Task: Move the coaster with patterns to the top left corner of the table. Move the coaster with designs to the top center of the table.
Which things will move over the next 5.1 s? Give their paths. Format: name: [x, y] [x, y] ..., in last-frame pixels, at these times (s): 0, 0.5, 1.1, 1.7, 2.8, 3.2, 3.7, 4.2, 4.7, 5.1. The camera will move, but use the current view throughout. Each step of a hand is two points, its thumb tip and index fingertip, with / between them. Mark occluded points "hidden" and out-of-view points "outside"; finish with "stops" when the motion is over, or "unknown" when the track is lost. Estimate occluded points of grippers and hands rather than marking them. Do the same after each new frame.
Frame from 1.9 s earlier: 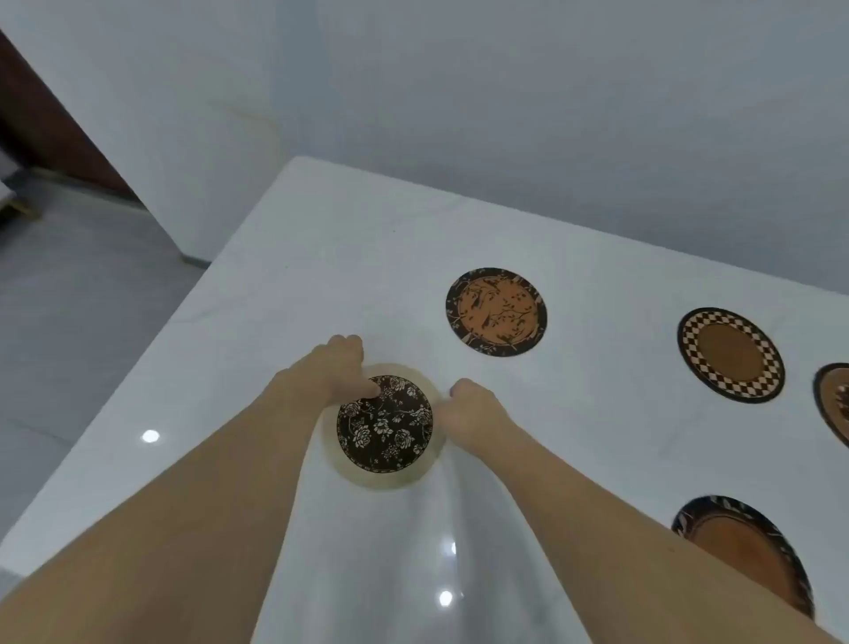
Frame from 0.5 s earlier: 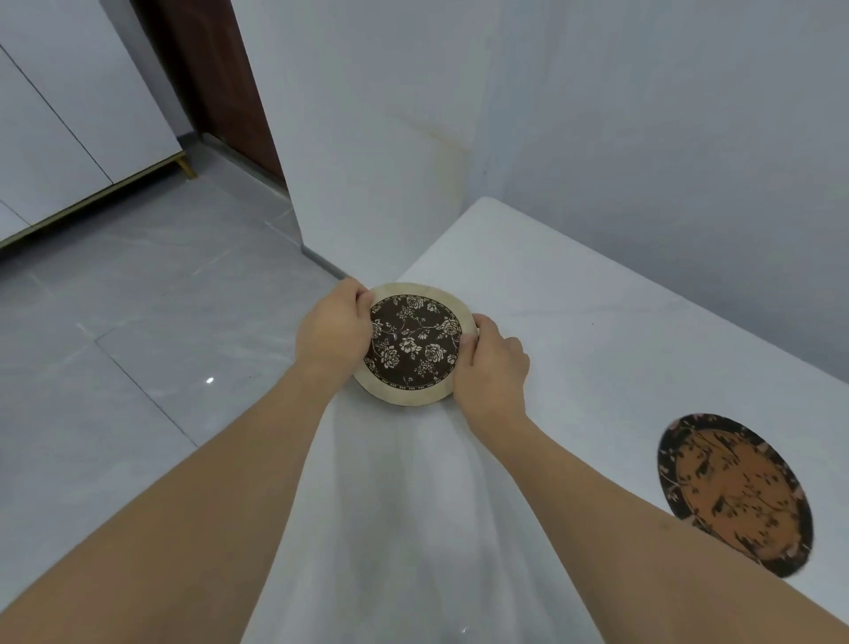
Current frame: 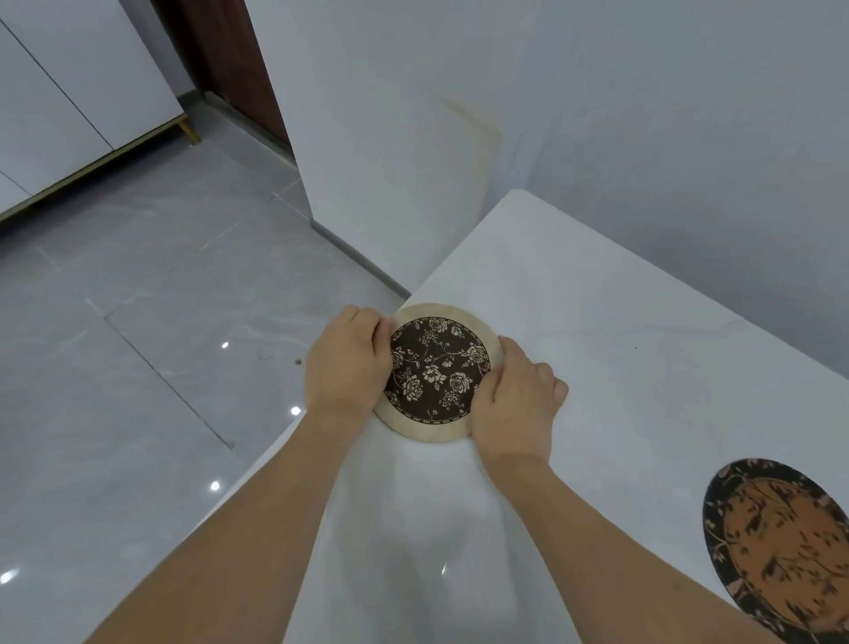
orange branch-patterned coaster with dark rim: [793, 558] [793, 558] [793, 558] [796, 561] [820, 542] [835, 387] [773, 389] [752, 390] [767, 396] [766, 397]
left hand: [385, 316]/[381, 336] [385, 321]/[375, 333] [426, 356]/[409, 345] [819, 588]/[733, 535] [780, 526]/[768, 524] [792, 398]/[813, 394] [743, 414]/[741, 394] [723, 376]/[694, 352] [741, 385]/[720, 371] [733, 393]/[709, 377]
right hand: [502, 370]/[498, 340] [506, 367]/[501, 339] [722, 471]/[696, 431] outside outside outside outside/[844, 379] outside/[846, 373] [823, 397]/[819, 365] [821, 396]/[816, 369]

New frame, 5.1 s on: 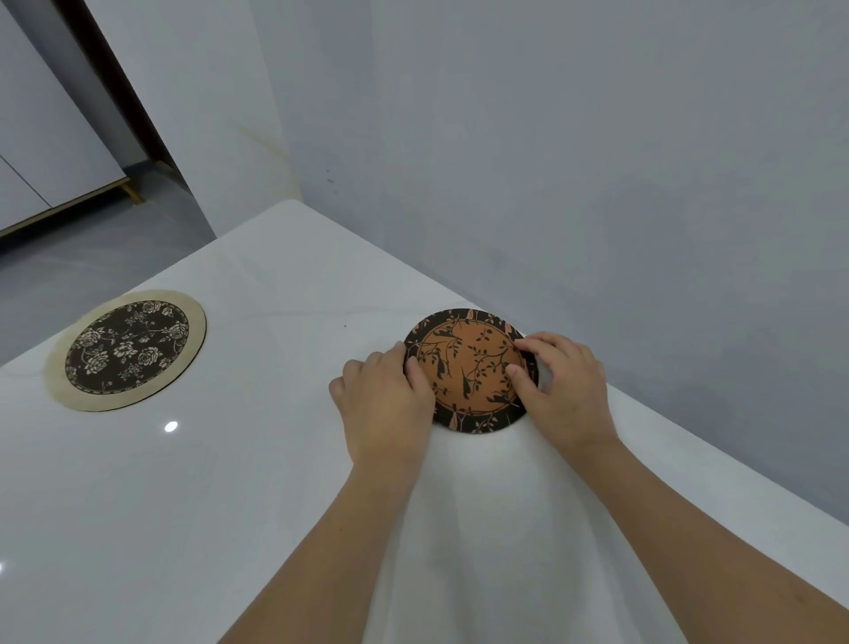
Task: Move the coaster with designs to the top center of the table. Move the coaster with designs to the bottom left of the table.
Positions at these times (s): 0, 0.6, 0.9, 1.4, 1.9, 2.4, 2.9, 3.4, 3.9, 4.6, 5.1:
left hand: [403, 358]/[406, 350] [402, 350]/[403, 352] [395, 428]/[377, 394] outside outside unknown
right hand: [512, 365]/[517, 342] [518, 367]/[520, 342] [581, 543]/[567, 495] outside unknown

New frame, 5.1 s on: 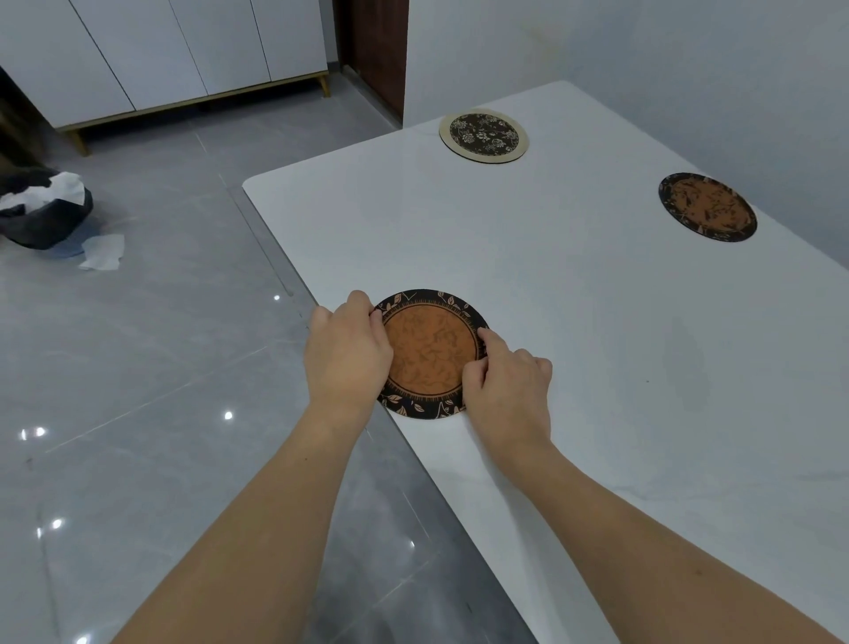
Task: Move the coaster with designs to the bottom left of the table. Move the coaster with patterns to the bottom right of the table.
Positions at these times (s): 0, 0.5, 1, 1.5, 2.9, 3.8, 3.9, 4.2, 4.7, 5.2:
left hand: [373, 309]/[372, 321] [371, 310]/[370, 322] [374, 306]/[372, 318] [369, 308]/[372, 316] [372, 312]/[376, 322] outside outside unknown
right hand: [485, 357]/[482, 327] [486, 357]/[484, 327] [488, 359]/[486, 331] [495, 363]/[501, 331] [497, 376]/[505, 348] unknown

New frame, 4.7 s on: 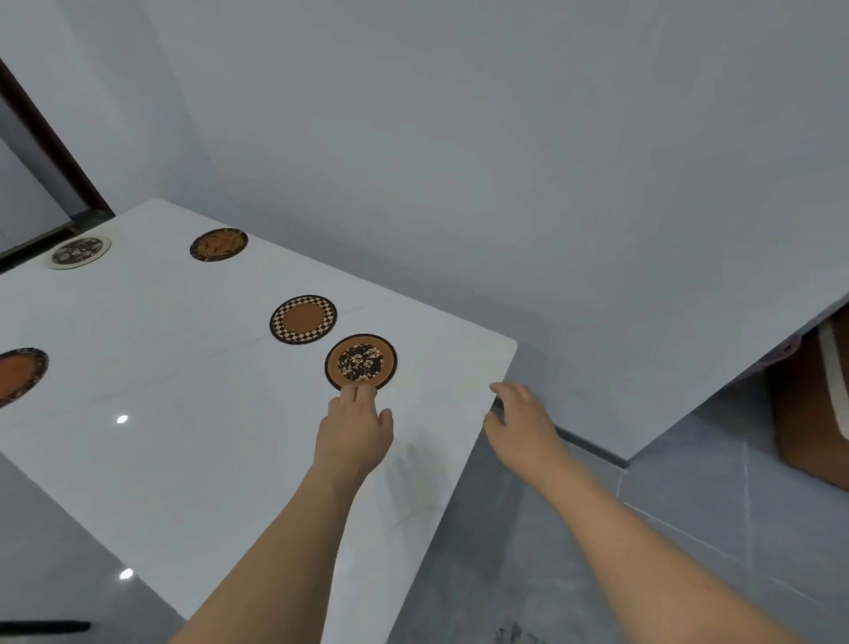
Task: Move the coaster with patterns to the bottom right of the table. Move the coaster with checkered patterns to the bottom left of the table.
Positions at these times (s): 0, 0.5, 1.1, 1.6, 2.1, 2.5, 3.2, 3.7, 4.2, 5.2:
checkered-rim brown coaster: [304, 319] [304, 319] [304, 319] [307, 321] [312, 324] [278, 364] [197, 495] [185, 508] stops
left hand: [382, 406]/[372, 390] [454, 373]/[434, 363] [329, 346]/[307, 354] [289, 324]/[268, 330] [282, 330]/[272, 326] [238, 373]/[228, 368] [145, 527]/[134, 522] [136, 545]/[120, 538] [128, 533]/[106, 548] [101, 536]/[119, 550]
right hand: [491, 413]/[492, 385] [531, 363]/[520, 344] [386, 306]/[380, 297] [322, 303]/[323, 293] [324, 305]/[317, 293] [287, 329]/[287, 331] [210, 445]/[209, 449] [202, 460]/[196, 461] [207, 464]/[199, 460] [205, 467]/[198, 462]

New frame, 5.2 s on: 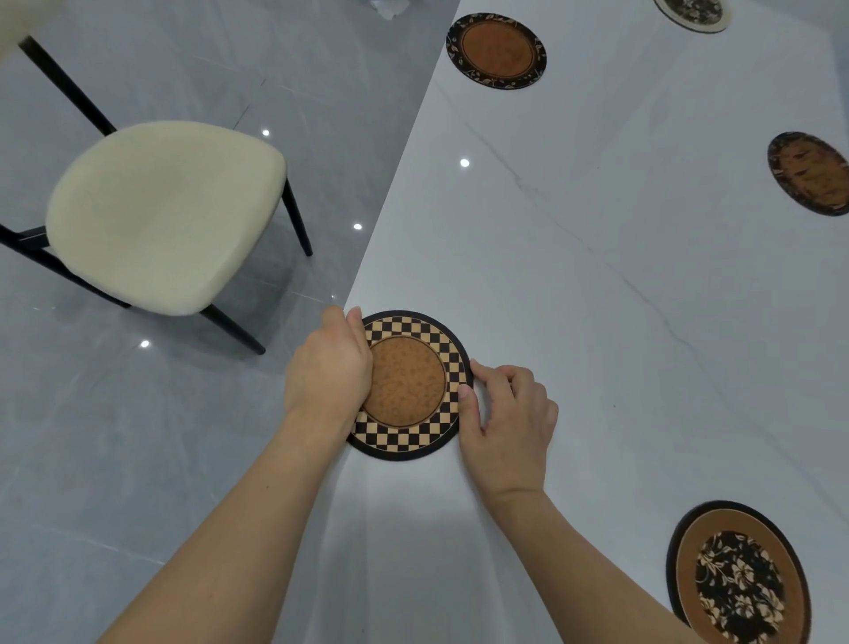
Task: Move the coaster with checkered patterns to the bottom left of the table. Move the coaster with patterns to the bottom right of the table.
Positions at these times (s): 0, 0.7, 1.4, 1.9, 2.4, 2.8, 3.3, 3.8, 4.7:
brown coaster with black floral center: [739, 587] [739, 587] [785, 616] outside outside outside outside outside outside
left hand: [351, 306]/[342, 328] [566, 390]/[546, 356] [758, 541]/[737, 539] outside [843, 507]/[841, 522] [830, 475]/[824, 494] [826, 480]/[805, 483] [797, 475]/[780, 482] [796, 477]/[776, 488]
right hand: [469, 388]/[473, 366] [688, 452]/[681, 424] outside outside outside outside outside outside outside

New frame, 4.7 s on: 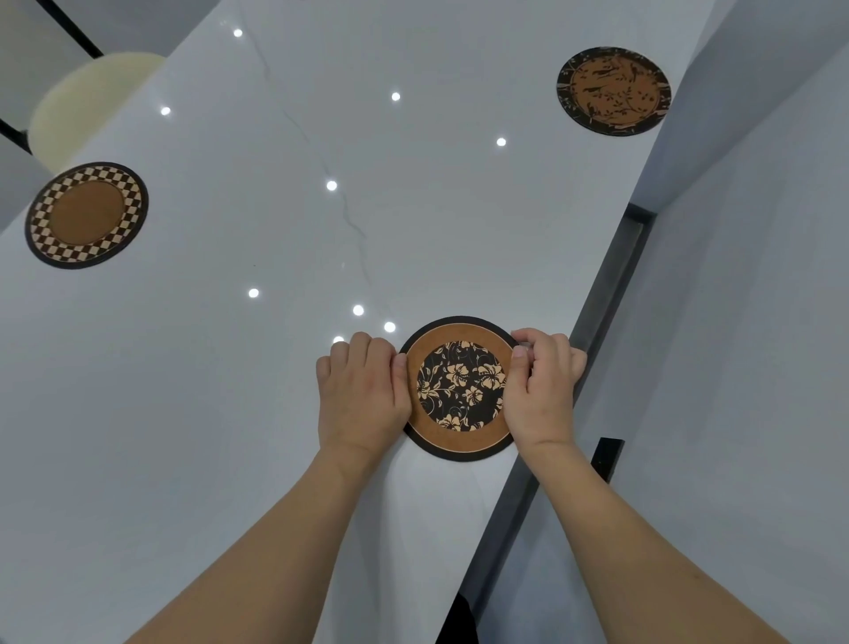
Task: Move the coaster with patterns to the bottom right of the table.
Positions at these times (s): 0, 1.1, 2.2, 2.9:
left hand: [392, 357]/[383, 369] [395, 352]/[383, 369] [399, 352]/[389, 364] [391, 344]/[381, 327]
right hand: [522, 346]/[511, 335] [525, 346]/[508, 328] [520, 350]/[509, 336] [513, 365]/[526, 326]

